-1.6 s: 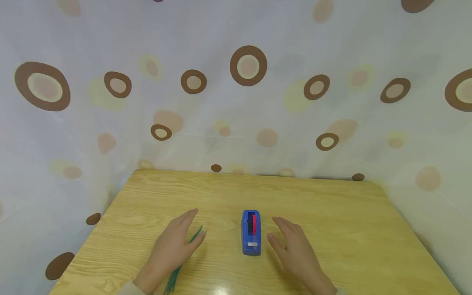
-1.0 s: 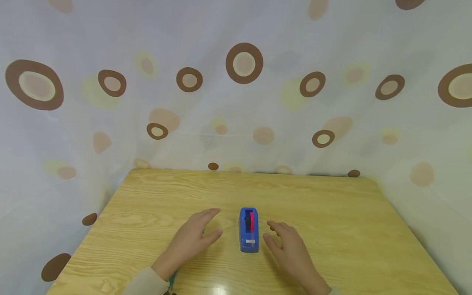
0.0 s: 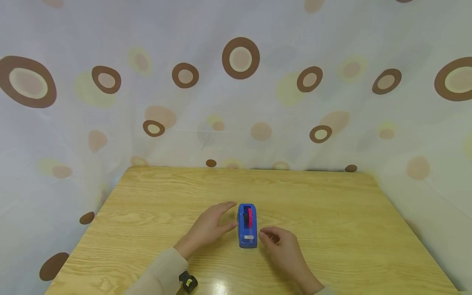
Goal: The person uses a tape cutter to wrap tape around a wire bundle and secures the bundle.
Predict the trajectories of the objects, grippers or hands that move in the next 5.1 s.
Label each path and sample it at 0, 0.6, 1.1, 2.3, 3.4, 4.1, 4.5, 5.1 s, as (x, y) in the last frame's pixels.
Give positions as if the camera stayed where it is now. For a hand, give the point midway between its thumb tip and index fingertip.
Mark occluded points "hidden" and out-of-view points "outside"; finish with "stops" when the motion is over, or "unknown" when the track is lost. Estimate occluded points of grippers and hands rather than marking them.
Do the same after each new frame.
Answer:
translucent pink tape strip: (251, 232) (251, 232) (251, 232) (251, 233) (251, 234) (250, 237) (250, 240) (250, 242)
right hand: (264, 230) (259, 237) (256, 242) (254, 238) (254, 240) (253, 247) (252, 251) (253, 256)

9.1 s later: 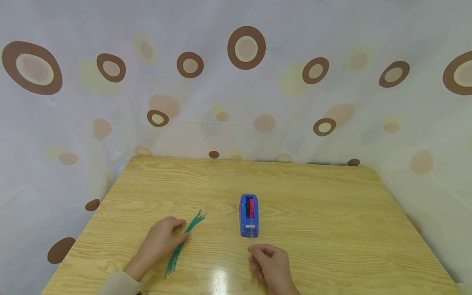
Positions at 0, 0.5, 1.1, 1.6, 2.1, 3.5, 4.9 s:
green wire bundle: (181, 241) (181, 241) (181, 240) (176, 236) (177, 238) (172, 231) (177, 228)

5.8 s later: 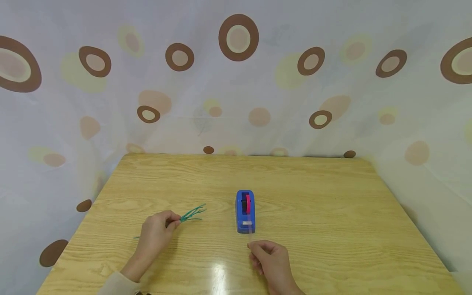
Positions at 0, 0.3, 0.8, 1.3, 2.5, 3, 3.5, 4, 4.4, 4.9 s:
green wire bundle: (173, 223) (173, 222) (177, 220) (181, 217) (194, 214) (201, 213) (205, 212) (209, 212) (211, 212) (212, 213)
left hand: (188, 219) (189, 218) (192, 215) (197, 212) (210, 210) (217, 210) (221, 209) (223, 209) stops

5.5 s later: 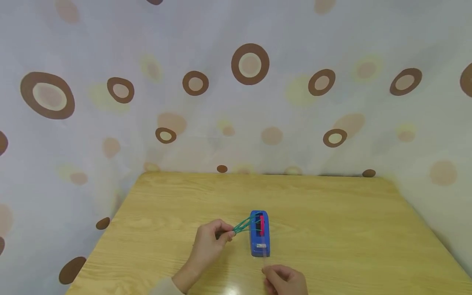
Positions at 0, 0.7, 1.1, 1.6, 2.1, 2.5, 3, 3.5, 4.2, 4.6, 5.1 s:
green wire bundle: (227, 233) (229, 233) (230, 232) (233, 233) (236, 234) (239, 234) (241, 236) (243, 236) (247, 241) (251, 242) (253, 244)
left hand: (239, 229) (242, 229) (242, 229) (245, 230) (249, 232) (251, 233) (252, 234) (255, 235) (259, 238) (261, 240) (263, 241)

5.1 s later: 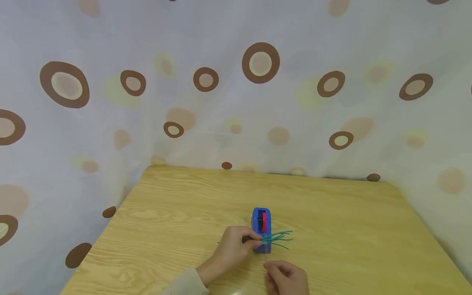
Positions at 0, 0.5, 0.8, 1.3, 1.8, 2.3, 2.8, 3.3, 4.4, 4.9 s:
green wire bundle: (256, 240) (256, 241) (257, 241) (258, 242) (258, 243) (257, 243) (253, 242) (247, 241) (231, 237) (230, 239)
left hand: (266, 237) (267, 238) (267, 239) (268, 240) (269, 241) (267, 240) (265, 240) (260, 239) (242, 235) (241, 238)

